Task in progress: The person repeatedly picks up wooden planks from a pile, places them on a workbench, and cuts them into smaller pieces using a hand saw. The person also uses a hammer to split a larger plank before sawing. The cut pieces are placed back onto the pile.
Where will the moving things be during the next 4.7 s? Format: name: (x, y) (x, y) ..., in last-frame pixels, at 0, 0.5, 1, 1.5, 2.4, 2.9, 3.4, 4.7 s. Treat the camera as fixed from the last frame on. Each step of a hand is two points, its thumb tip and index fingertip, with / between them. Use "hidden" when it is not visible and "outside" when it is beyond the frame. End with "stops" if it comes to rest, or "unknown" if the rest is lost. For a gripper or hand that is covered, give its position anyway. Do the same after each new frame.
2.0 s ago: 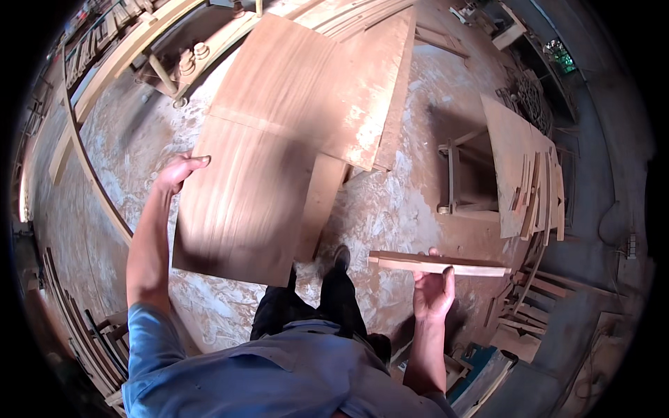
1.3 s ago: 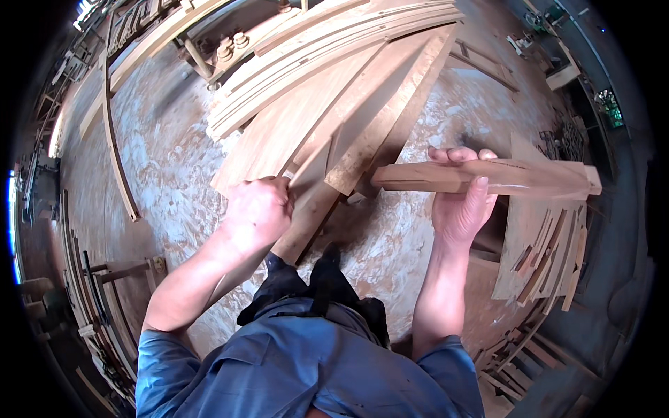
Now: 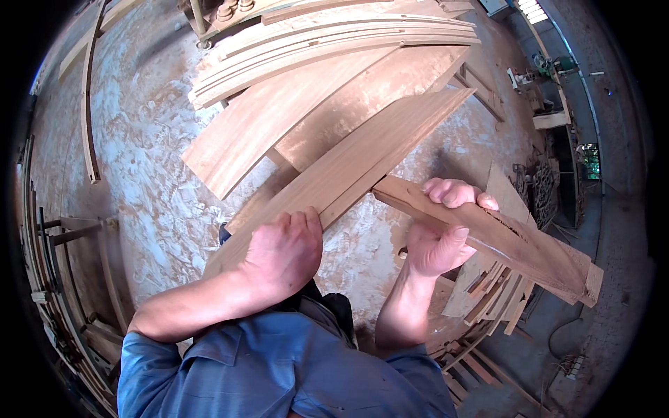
wide wooden panel: (334, 180) (336, 179) (337, 178) (337, 173) (342, 167) (337, 172) (307, 177) (321, 167)
short wooden rail with tenon ends: (483, 232) (485, 222) (489, 214) (493, 204) (495, 190) (489, 154) (460, 100) (465, 107)
left hand: (308, 236)/(305, 229) (305, 237)/(303, 228) (304, 240)/(302, 226) (300, 237)/(300, 222) (298, 223)/(292, 208) (286, 222)/(286, 213) (287, 207)/(285, 197) (295, 205)/(294, 200)
right hand: (462, 232)/(486, 193) (474, 230)/(488, 190) (476, 217)/(489, 178) (456, 201)/(482, 166) (394, 177)/(439, 146) (396, 159)/(423, 136) (402, 103)/(432, 87) (435, 75)/(451, 71)

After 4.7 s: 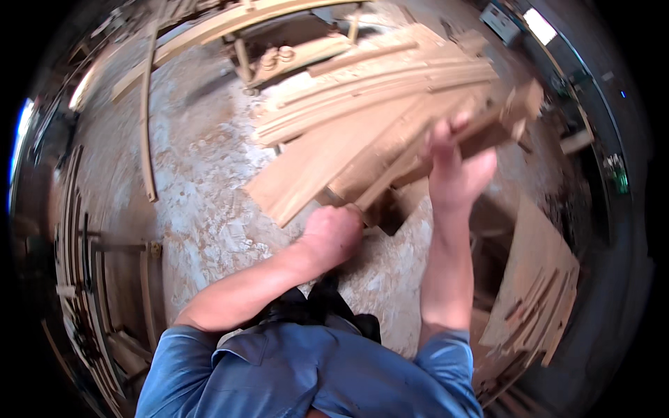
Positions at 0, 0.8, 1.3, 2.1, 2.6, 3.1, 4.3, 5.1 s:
wide wooden panel: (371, 196) (332, 162) (334, 183) hidden hidden hidden hidden (337, 177)
short wooden rail with tenon ends: (470, 136) (456, 261) (363, 372) (275, 414) outside outside (166, 404) outside
black-handled claw hammer: (86, 251) (86, 251) (86, 251) (86, 251) (86, 251) (86, 251) (97, 254) (141, 371)
left hand: (350, 228)/(348, 224) (289, 149)/(273, 150) (283, 130)/(279, 117) outside outside outside (158, 395)/(173, 406) outside
right hand: (447, 117)/(459, 112) (503, 254)/(483, 243) (385, 402)/(388, 388) (268, 413)/(278, 410) outside (151, 411)/(162, 410) (97, 237)/(93, 239) (141, 359)/(137, 353)

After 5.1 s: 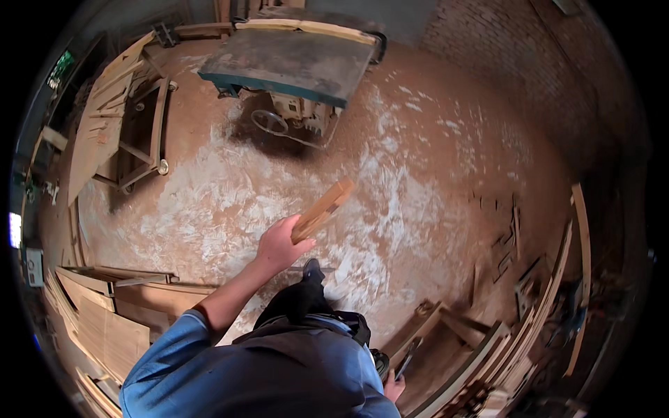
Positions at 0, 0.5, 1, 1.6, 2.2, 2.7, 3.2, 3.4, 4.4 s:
short wooden rail with tenon ends: (311, 219) (256, 183) (285, 181) (285, 176) (257, 202) (241, 194) (217, 157) (208, 147) (419, 77)
black-handled claw hammer: (406, 361) (415, 145) (376, 62) (313, 31) (259, 32) (256, 37) (262, 36) (306, 28) (531, 323)
left hand: (312, 242)/(300, 216) (267, 194)/(255, 185) (297, 182)/(285, 183) (298, 174)/(286, 178) (266, 196)/(261, 203) (251, 188)/(245, 194) (224, 156)/(223, 161) (211, 146)/(212, 156) (426, 80)/(418, 77)
right hand: (393, 367)/(391, 374) (419, 172)/(428, 167) (392, 78)/(391, 72) (331, 48)/(323, 44) (272, 45)/(274, 40) (271, 50)/(271, 44) (274, 54)/(278, 52) (316, 61)/(319, 57) (513, 323)/(507, 329)

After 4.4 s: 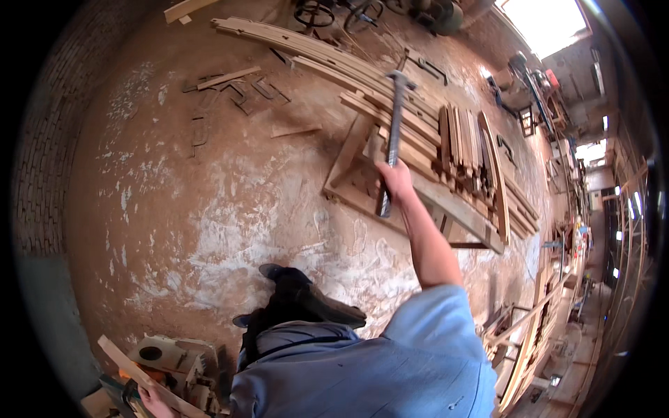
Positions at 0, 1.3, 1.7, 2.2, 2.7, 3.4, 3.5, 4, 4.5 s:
short wooden rail with tenon ends: (146, 381) (169, 417) hidden hidden hidden (184, 417) outside (152, 399) (148, 399)
thin dark flat stick: (327, 320) (327, 320) (327, 320) (329, 324) (293, 299) (122, 326) (98, 328) (87, 315) (126, 358)
left hand: (145, 378)/(142, 374) outside outside (239, 385)/(232, 386) (225, 402)/(218, 403) outside/(181, 416) outside (150, 404)/(161, 407) (147, 401)/(157, 406)
right hand: (385, 161)/(390, 163) (352, 252)/(353, 240) (321, 309)/(323, 308) (324, 310)/(330, 310) (296, 286)/(296, 282) (153, 329)/(151, 328) (136, 335)/(136, 337) (114, 316)/(115, 314) (121, 338)/(119, 336)

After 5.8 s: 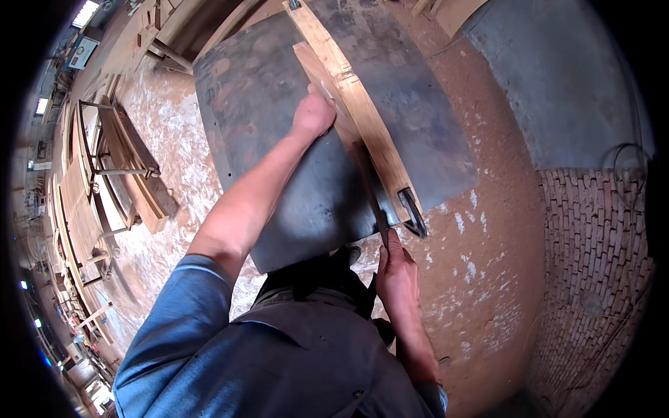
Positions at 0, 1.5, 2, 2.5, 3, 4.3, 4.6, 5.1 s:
short wooden rail with tenon ends: (329, 96) (287, 114) (349, 188) (363, 161) (352, 137) (295, 37) (267, 48) (135, 211)
thin dark flat stick: (373, 199) (434, 207) (414, 285) (406, 282) (394, 255) (329, 111) (292, 157) (283, 205)
left hand: (330, 99)/(315, 97) (256, 108)/(267, 95) (344, 186)/(334, 171) (366, 163)/(343, 149) (355, 143)/(333, 132) (307, 42)/(286, 39) (267, 55)/(276, 53) (150, 245)/(151, 211)
right hand: (384, 248)/(392, 229) (429, 274)/(432, 255) (406, 333)/(412, 316) (413, 323)/(418, 309) (403, 298)/(409, 283) (332, 133)/(340, 127) (321, 203)/(326, 189) (320, 245)/(327, 245)

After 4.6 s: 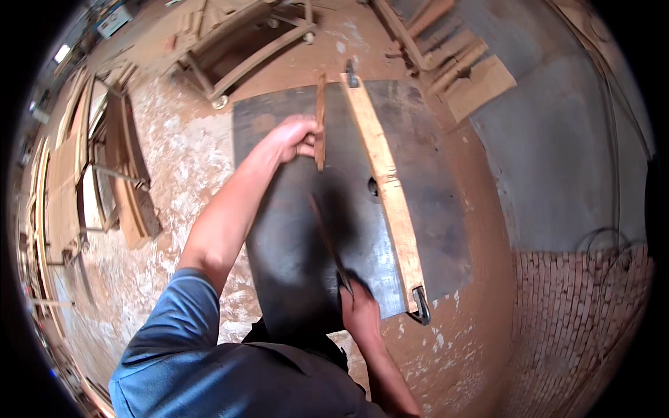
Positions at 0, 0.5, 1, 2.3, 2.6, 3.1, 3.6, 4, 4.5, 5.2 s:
wide wooden panel: (63, 199) (63, 199) (63, 199) (63, 199) (63, 199) (63, 199) (63, 199) (74, 194) (56, 180) (58, 171)
short wooden rail with tenon ends: (320, 120) (154, 257) (98, 273) (55, 235) (50, 219) (48, 195) (50, 156) (56, 120) (39, 133) (31, 141)
thin dark flat stick: (330, 245) (312, 287) (188, 259) (83, 158) (86, 149) (76, 161) (76, 161) (76, 161) (76, 161) hidden
left hand: (319, 129)/(326, 128) (168, 298)/(171, 260) (112, 299)/(108, 275) (57, 238)/(60, 234) (52, 220)/(54, 217) (47, 192)/(51, 191) (55, 164)/(56, 163) (58, 212)/(59, 219) (46, 187)/(45, 189) (49, 177)/(49, 178)
right hand: (345, 288)/(350, 275) (335, 322)/(338, 321) (228, 297)/(237, 305) (89, 166)/(93, 165) (89, 157)/(94, 153) (78, 177)/(77, 170) (50, 143)/(50, 148) (50, 105)/(54, 109) (33, 121)/(36, 122) unknown

